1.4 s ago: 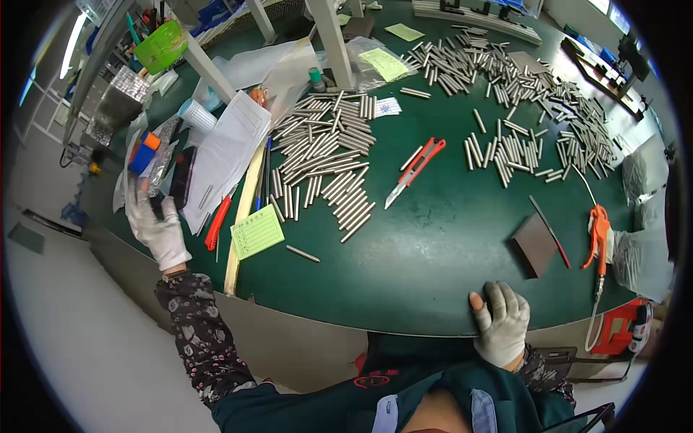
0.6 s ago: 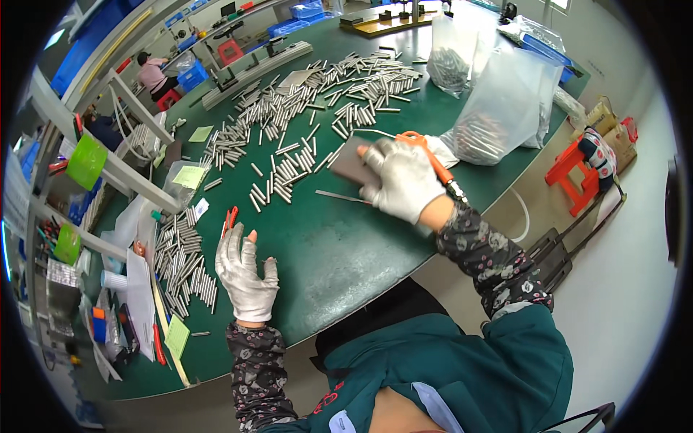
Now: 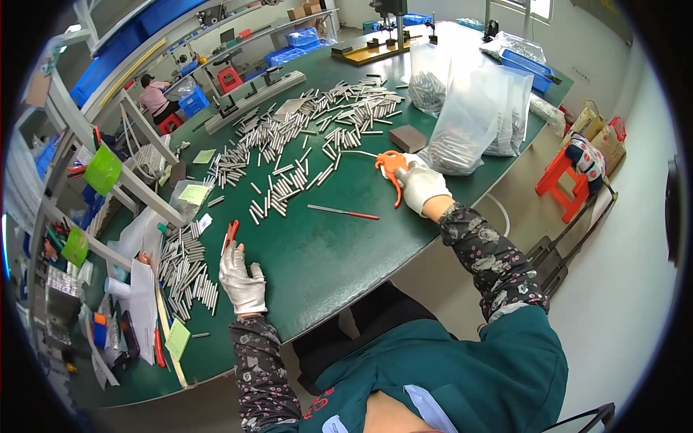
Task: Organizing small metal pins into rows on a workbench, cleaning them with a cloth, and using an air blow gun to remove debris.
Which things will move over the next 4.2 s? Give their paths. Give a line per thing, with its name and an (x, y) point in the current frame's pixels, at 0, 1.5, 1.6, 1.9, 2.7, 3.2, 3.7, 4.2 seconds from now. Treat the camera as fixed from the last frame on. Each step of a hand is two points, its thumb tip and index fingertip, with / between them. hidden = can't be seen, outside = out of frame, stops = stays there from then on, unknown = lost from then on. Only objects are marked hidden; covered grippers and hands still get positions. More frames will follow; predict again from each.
orange air blow gun: (394, 167) (457, 80) (456, 78) (475, 85) (393, 146) (386, 194) (381, 190) (381, 190)
left hand: (251, 267)/(239, 247) (240, 281)/(230, 258) (239, 282)/(229, 258) (243, 284)/(232, 263) (239, 283)/(230, 258) stops
right hand: (403, 186)/(397, 173) (498, 119)/(490, 91) (492, 123)/(482, 94) (493, 109)/(489, 96) (432, 173)/(420, 156) (410, 212)/(402, 196) (489, 169)/(495, 114) (470, 127)/(467, 123)

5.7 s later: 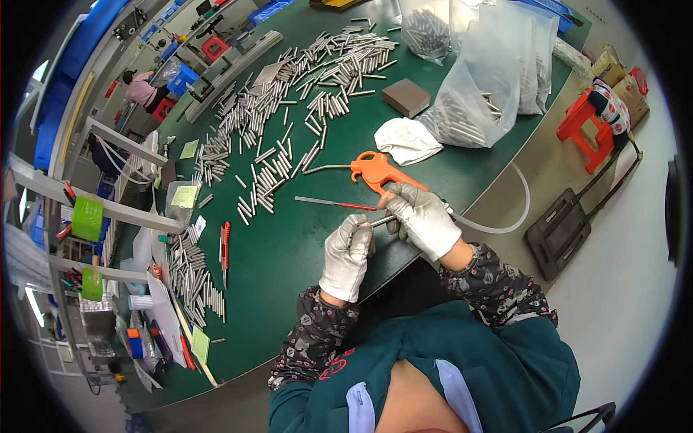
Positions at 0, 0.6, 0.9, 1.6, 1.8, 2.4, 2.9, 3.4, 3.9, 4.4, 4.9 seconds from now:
clear plastic bag of pins: (473, 100) (473, 100) (473, 100) (473, 100) (472, 98) (460, 74) (439, 30) (438, 43) (443, 42) (436, 40) (436, 40)
small metal pin: (379, 222) (367, 205) (382, 219) hidden hidden hidden hidden hidden hidden hidden hidden
left hand: (365, 224)/(370, 228) (346, 212)/(358, 227) (364, 222)/(375, 238) (343, 283)/(336, 284) (354, 285)/(344, 285) (368, 279)/(361, 276) (370, 284)/(362, 278) (364, 286)/(354, 284) (362, 282)/(356, 279) (361, 281)/(356, 280) (347, 292)/(343, 293)
right hand: (377, 199)/(380, 208) (416, 171)/(410, 169) (394, 213)/(391, 207) (517, 144)/(509, 76) (501, 126)/(494, 84) (464, 33)/(476, 28) outside (454, 38)/(465, 29) (466, 17)/(469, 12) (457, 49)/(460, 34) (439, 192)/(450, 185)

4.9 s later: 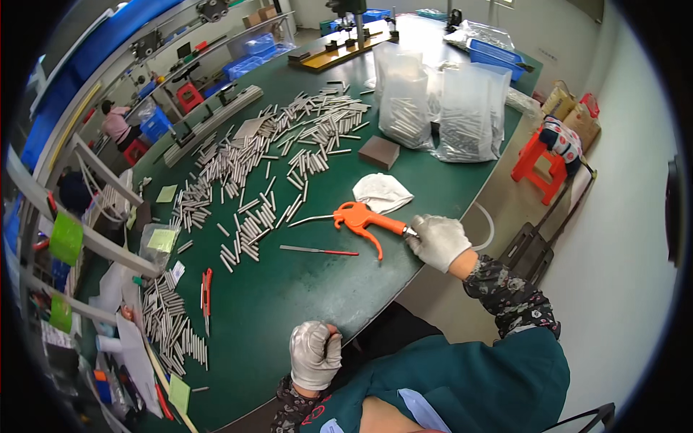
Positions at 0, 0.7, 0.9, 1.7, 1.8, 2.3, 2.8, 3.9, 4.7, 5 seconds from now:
orange air blow gun: (358, 218) (402, 154) (405, 152) (396, 153) stops
red-handled needle file: (319, 250) (319, 250) (319, 250) (351, 231) (367, 210) stops
bunch of metal pins: (250, 231) (250, 231) (250, 231) (250, 231) (250, 231) (265, 221) (272, 230) (286, 298) (291, 297) (277, 302)
small metal pin: hidden hidden hidden hidden hidden hidden hidden hidden (379, 365) (351, 313)
left hand: (336, 334)/(333, 335) (240, 343)/(228, 335) (241, 328)/(224, 316) (208, 285)/(196, 276) (221, 273)/(203, 258) (263, 238)/(236, 218) (292, 261)/(269, 228) (339, 335)/(323, 313) (326, 320)/(327, 312) (334, 334)/(332, 328)
right hand: (410, 238)/(420, 232) (431, 188)/(442, 186) (434, 192)/(445, 182) (377, 240)/(371, 234) (390, 228)/(388, 218) (295, 174)/(311, 150) (284, 245)/(281, 215) (380, 365)/(371, 362) (386, 364)/(383, 361) (360, 320)/(354, 303)

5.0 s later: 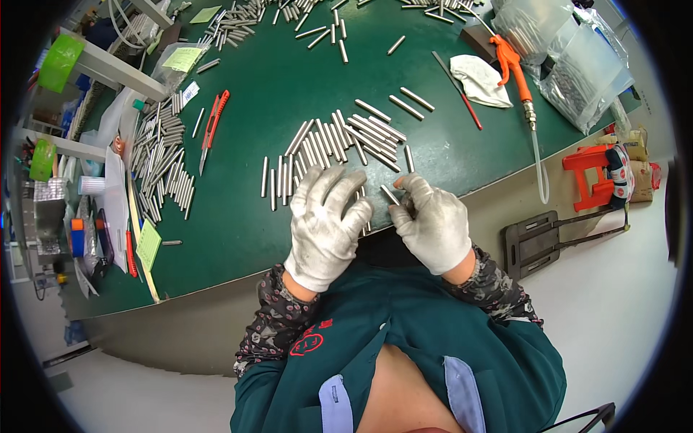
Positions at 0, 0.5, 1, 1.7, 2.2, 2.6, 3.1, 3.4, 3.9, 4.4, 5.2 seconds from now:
small metal pin: (390, 196) (382, 205) (373, 211) hidden hidden hidden hidden hidden hidden hidden hidden
small metal pin: (409, 159) (409, 159) (411, 164) (379, 201) (373, 207) (373, 207) hidden hidden hidden hidden hidden
small metal pin: hidden hidden hidden hidden hidden hidden hidden (416, 153) (416, 153) (416, 153) (414, 167)
left hand: (360, 214)/(363, 206) (369, 241)/(353, 210) (345, 215)/(331, 192) (329, 224)/(317, 222) (374, 231)/(345, 204) (371, 230)/(345, 204) (372, 175)/(381, 159) (384, 171)/(389, 167) (381, 166)/(373, 160) (363, 253)/(359, 185) (373, 244)/(367, 189)
right hand: (396, 209)/(400, 186) (400, 215)/(396, 202) (415, 183)/(418, 169) (397, 211)/(388, 194) (404, 171)/(408, 158) (424, 177)/(427, 163) (423, 173)/(424, 164) (449, 178)/(445, 168) (426, 189)/(412, 177) (399, 219)/(378, 199) (426, 175)/(434, 166)

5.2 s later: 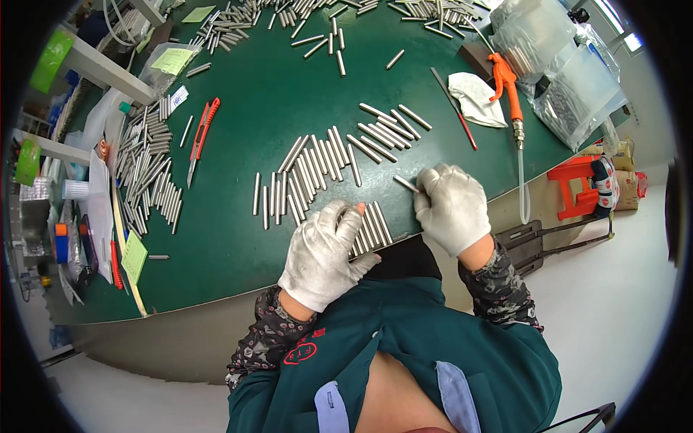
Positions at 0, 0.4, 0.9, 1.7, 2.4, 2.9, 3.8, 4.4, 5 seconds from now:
small metal pin: (407, 184) (389, 214) (389, 214) hidden hidden hidden hidden hidden hidden
row of metal pins: (371, 227) (375, 223) (375, 224) (378, 222) (381, 218) (380, 219) (380, 220) (388, 218) (393, 216)
left hand: (365, 260)/(360, 206) (365, 257)/(361, 207) (370, 255)/(362, 208) (370, 256)/(362, 208) (369, 256)/(361, 207) (369, 256)/(362, 207) (370, 255)/(361, 208) (378, 256)/(366, 201) (376, 252)/(366, 200)
right hand: (419, 192)/(427, 183) (388, 147)/(390, 142) (388, 135)/(380, 129) (410, 203)/(407, 190) (401, 159)/(422, 156) (436, 161)/(428, 155) (410, 196)/(407, 179) (415, 238)/(386, 179) (417, 120)/(419, 111)

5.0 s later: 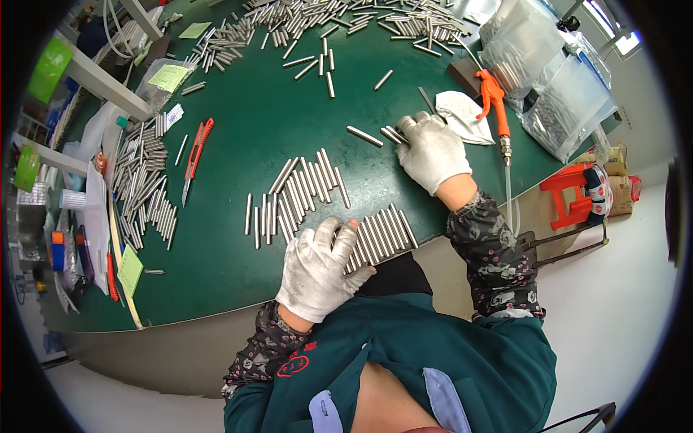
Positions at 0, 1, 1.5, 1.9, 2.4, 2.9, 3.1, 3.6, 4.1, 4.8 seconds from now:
left hand: (366, 271)/(355, 220) (380, 270)/(350, 215) (378, 266)/(361, 215) (362, 266)/(336, 227) (341, 264)/(315, 232) (341, 264)/(322, 234) (340, 263)/(322, 234) (333, 261)/(313, 233) (351, 275)/(335, 232) (290, 247)/(269, 215)
right hand: (407, 141)/(408, 132) (411, 251)/(405, 186) (400, 267)/(385, 202) (360, 197)/(345, 188) (347, 157)/(348, 145) (341, 182)/(326, 152) (335, 172)/(325, 155) (405, 163)/(391, 154) (433, 241)/(411, 186) (421, 202)/(418, 145)

